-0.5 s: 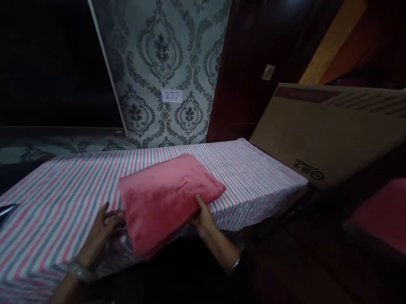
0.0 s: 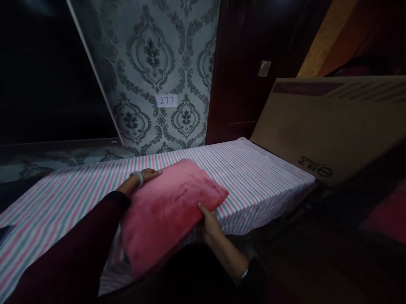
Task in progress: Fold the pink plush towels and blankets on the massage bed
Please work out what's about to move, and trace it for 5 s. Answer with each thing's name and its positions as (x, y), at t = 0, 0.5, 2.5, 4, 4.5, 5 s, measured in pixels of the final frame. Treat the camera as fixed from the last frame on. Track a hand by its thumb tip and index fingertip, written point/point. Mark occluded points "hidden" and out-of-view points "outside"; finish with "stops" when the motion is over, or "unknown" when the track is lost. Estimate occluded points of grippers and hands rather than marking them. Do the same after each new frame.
folded pink plush towel: (170, 211) (180, 188) (181, 182) stops
dark-framed eyeglasses: hidden hidden (250, 237) outside outside hidden
left hand: (165, 174)/(158, 179) (163, 159)/(155, 156) (202, 209)/(196, 207) unknown
right hand: (199, 203)/(201, 198) (207, 182)/(210, 179) (301, 244)/(291, 232) outside outside (323, 87)/(318, 86)

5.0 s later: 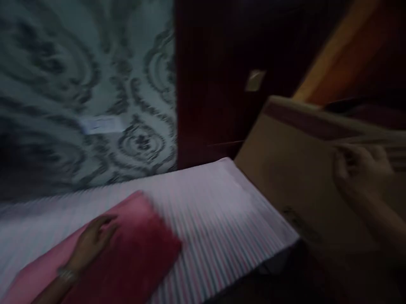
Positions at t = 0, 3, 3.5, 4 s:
folded pink plush towel: (117, 256) hidden hidden outside

